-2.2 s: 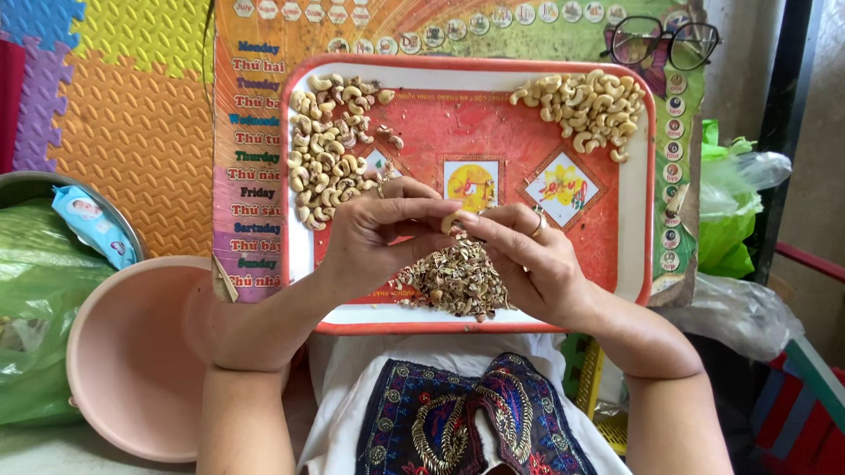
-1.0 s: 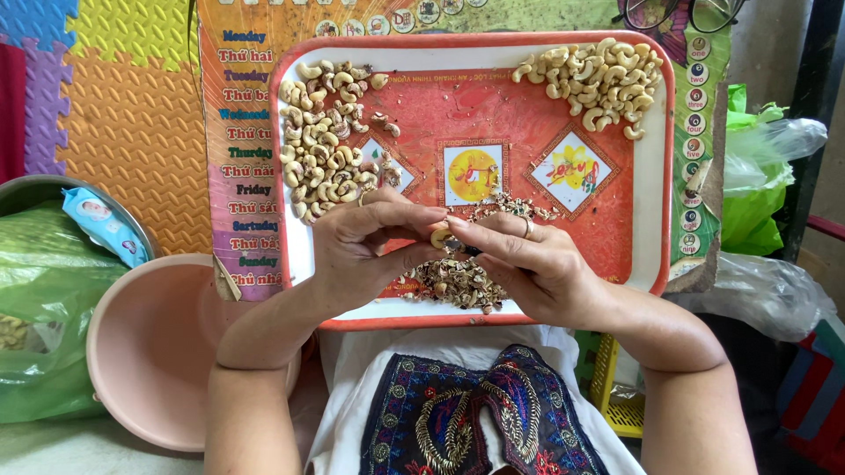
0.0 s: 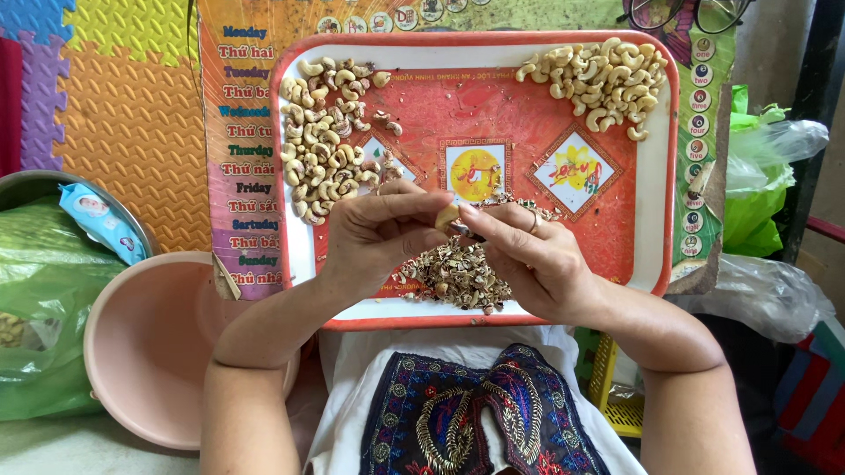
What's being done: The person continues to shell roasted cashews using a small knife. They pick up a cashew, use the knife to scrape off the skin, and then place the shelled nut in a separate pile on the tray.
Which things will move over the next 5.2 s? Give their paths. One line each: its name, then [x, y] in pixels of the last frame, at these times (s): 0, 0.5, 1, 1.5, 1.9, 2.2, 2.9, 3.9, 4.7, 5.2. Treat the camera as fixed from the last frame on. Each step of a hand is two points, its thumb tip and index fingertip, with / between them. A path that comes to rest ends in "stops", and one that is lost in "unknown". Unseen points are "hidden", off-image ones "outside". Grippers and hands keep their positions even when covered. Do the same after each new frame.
small dark-handled knife: [470, 235] [473, 243] [484, 236] [494, 229] hidden hidden hidden [483, 260] [487, 271] [483, 267]
cashew nut: [446, 216] [446, 224] [448, 226] [433, 217] [432, 208] [443, 221] [447, 229] [451, 246] [452, 272] [462, 271]
left hand: [447, 243]/[447, 203] [448, 253]/[450, 213] [450, 249]/[451, 215] [437, 242]/[438, 204] [431, 234]/[433, 192] [443, 246]/[445, 213] [448, 257]/[444, 199] [441, 261]/[430, 258] [423, 296]/[441, 295] [428, 329]/[449, 307]
right hand: [491, 244]/[459, 217] [491, 255]/[462, 220] [495, 243]/[458, 225] [510, 244]/[481, 208] [495, 249]/[462, 223] [487, 245]/[457, 223] [489, 246]/[457, 227] [502, 271]/[471, 246] [501, 278]/[465, 272] [497, 273]/[469, 269]

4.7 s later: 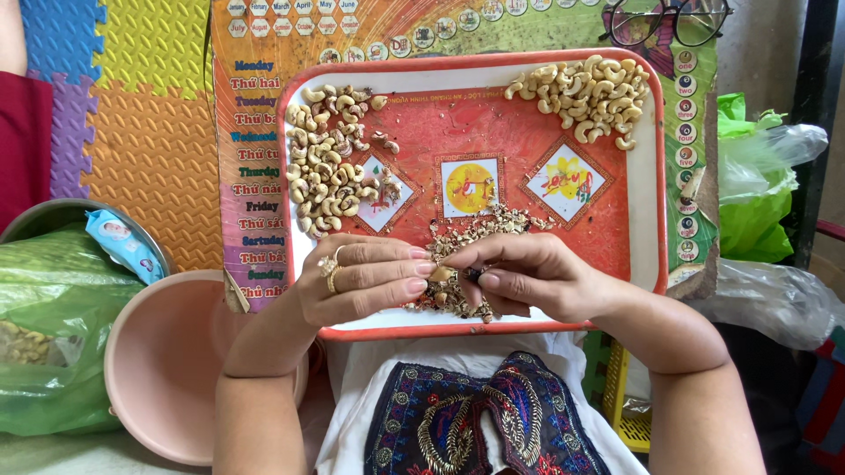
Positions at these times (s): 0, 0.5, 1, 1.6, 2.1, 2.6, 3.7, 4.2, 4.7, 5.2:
small dark-handled knife: [475, 274] [472, 271] hidden hidden [526, 236] [518, 239] hidden hidden hidden hidden
cashew nut: [440, 274] [446, 272] [436, 250] [434, 238] [463, 113] [517, 112] stops
cashew nut: hidden hidden hidden hidden hidden hidden [407, 201] [437, 241] [442, 252] [444, 250]
left hand: [413, 297]/[430, 295] [415, 325]/[437, 306] [415, 318]/[431, 288] [422, 325]/[431, 286] [440, 133]/[457, 118] [475, 80]/[489, 85] [414, 218]/[411, 202] [434, 263]/[437, 235] [440, 275]/[436, 248] [439, 270]/[438, 243]
right hand: [489, 281]/[453, 275] [486, 276]/[458, 273] [486, 264]/[452, 248] [487, 256]/[448, 240] [442, 255]/[440, 244] [453, 255]/[462, 249] [473, 249]/[442, 220] [477, 261]/[448, 246] [486, 270]/[447, 255] [490, 264]/[450, 252]

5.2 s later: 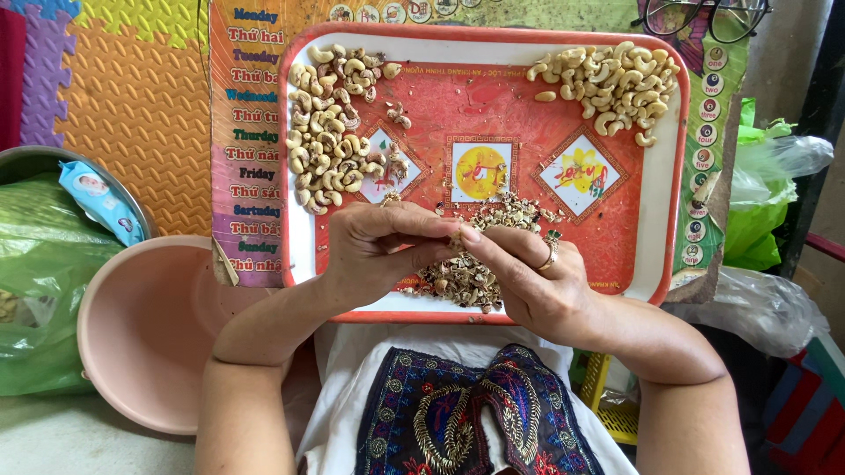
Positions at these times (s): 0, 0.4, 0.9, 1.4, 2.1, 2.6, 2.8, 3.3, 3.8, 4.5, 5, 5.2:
cashew nut: [457, 239] [462, 223] [454, 228] [456, 236] [462, 240] [462, 242] [454, 231] [451, 235] [452, 240] [453, 239] [459, 242] [460, 245]
left hand: [450, 260]/[452, 232] [456, 249]/[453, 200] [452, 249]/[449, 220] [454, 258]/[451, 229] [455, 258]/[459, 231] [459, 256]/[470, 227] [447, 248]/[456, 215] [449, 257]/[449, 223] [452, 262]/[454, 232] [455, 264]/[457, 228] stops
right hand: [505, 259]/[466, 243] [499, 240]/[470, 225] [491, 250]/[464, 233] [491, 255]/[463, 235] [491, 255]/[466, 241] [498, 257]/[474, 237] [506, 256]/[483, 230] [487, 260]/[461, 239] [498, 259]/[465, 246] [492, 261]/[463, 245] [497, 257]/[465, 246] [490, 258]/[463, 245]

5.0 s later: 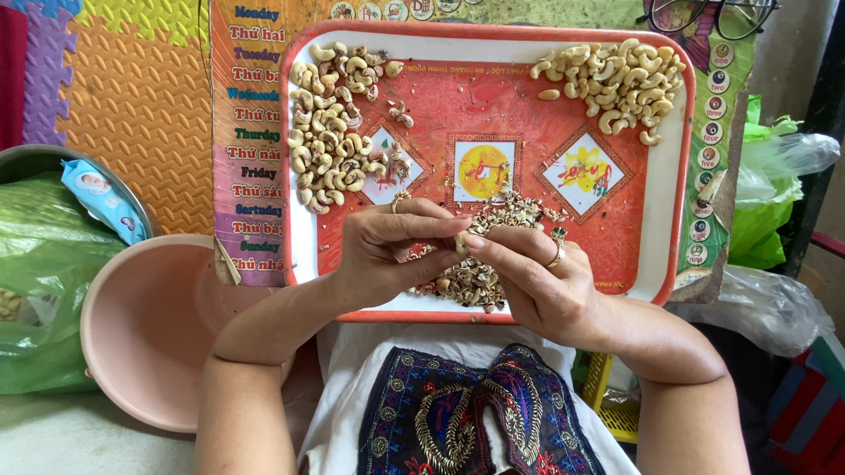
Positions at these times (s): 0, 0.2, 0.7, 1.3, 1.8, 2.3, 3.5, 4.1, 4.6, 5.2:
left hand: [459, 265]/[465, 229] [459, 264]/[465, 231] [455, 260]/[460, 231] [458, 259]/[465, 236] [455, 262]/[444, 197] [450, 248]/[459, 243] [437, 243]/[446, 228] [447, 250]/[450, 227] [450, 264]/[452, 236] [452, 262]/[457, 240]
right hand: [500, 258]/[468, 248] [493, 260]/[466, 247] [493, 260]/[466, 245] [509, 259]/[477, 247] [502, 262]/[475, 234] [499, 249]/[476, 225] [507, 261]/[489, 220] [493, 257]/[464, 239] [490, 266]/[456, 254] [492, 264]/[459, 253]

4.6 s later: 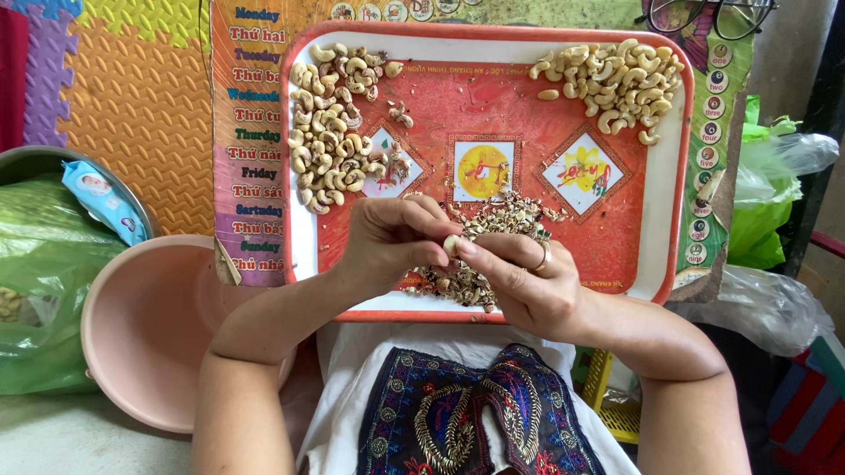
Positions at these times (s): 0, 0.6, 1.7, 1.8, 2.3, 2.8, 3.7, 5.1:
cashew nut: [452, 245] [452, 244] [459, 234] [459, 233] [460, 216] [462, 216] [463, 220] [460, 203]
left hand: [450, 263]/[451, 236] [451, 261]/[456, 239] [447, 238]/[458, 222] [448, 237]/[459, 220] [450, 228]/[458, 211] [450, 228]/[457, 211] [452, 232]/[458, 213] [455, 219]/[461, 198]
right hand: [489, 265]/[455, 253] [491, 263]/[458, 252] [491, 259]/[468, 234] [489, 256]/[467, 231] [495, 243]/[464, 232] [490, 236]/[467, 225] [495, 232]/[467, 217] [498, 225]/[466, 204]

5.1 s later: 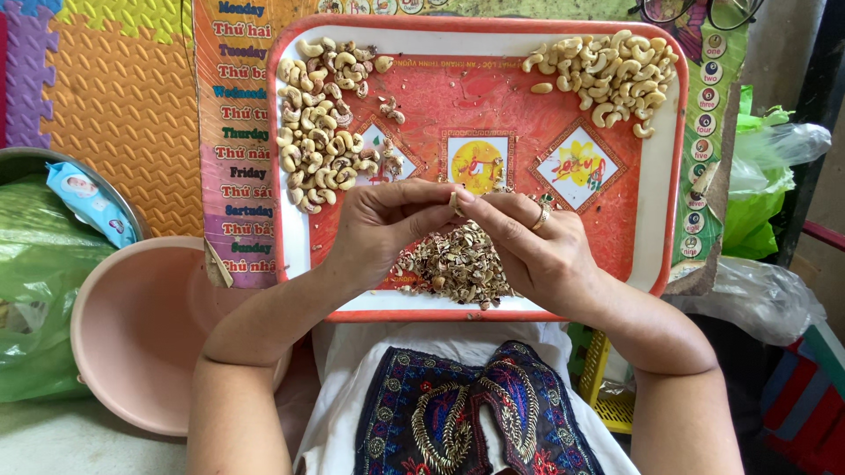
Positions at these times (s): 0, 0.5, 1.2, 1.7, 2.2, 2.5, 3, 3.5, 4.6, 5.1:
small dark-handled knife: hidden hidden hidden hidden hidden hidden hidden [511, 226] hidden [472, 216]
cashew nut: [456, 202] [452, 208] [452, 214] [456, 213] [457, 214] [457, 209] [454, 203] [455, 225] hidden hidden
left hand: [451, 218]/[456, 197] [448, 223]/[454, 199] [447, 232]/[454, 211] [452, 230]/[457, 211] [452, 232]/[454, 206] [458, 229]/[459, 206] [450, 223]/[460, 201] [453, 238]/[456, 217] [349, 146]/[359, 143] [353, 142]/[363, 139]
right hand: [495, 225]/[462, 204] [488, 229]/[461, 203] [496, 228]/[458, 211] [503, 227]/[461, 205] [486, 229]/[460, 208] [504, 223]/[458, 202] [500, 222]/[472, 193] [498, 234]/[489, 219] [559, 106]/[557, 106] [473, 227]/[448, 207]

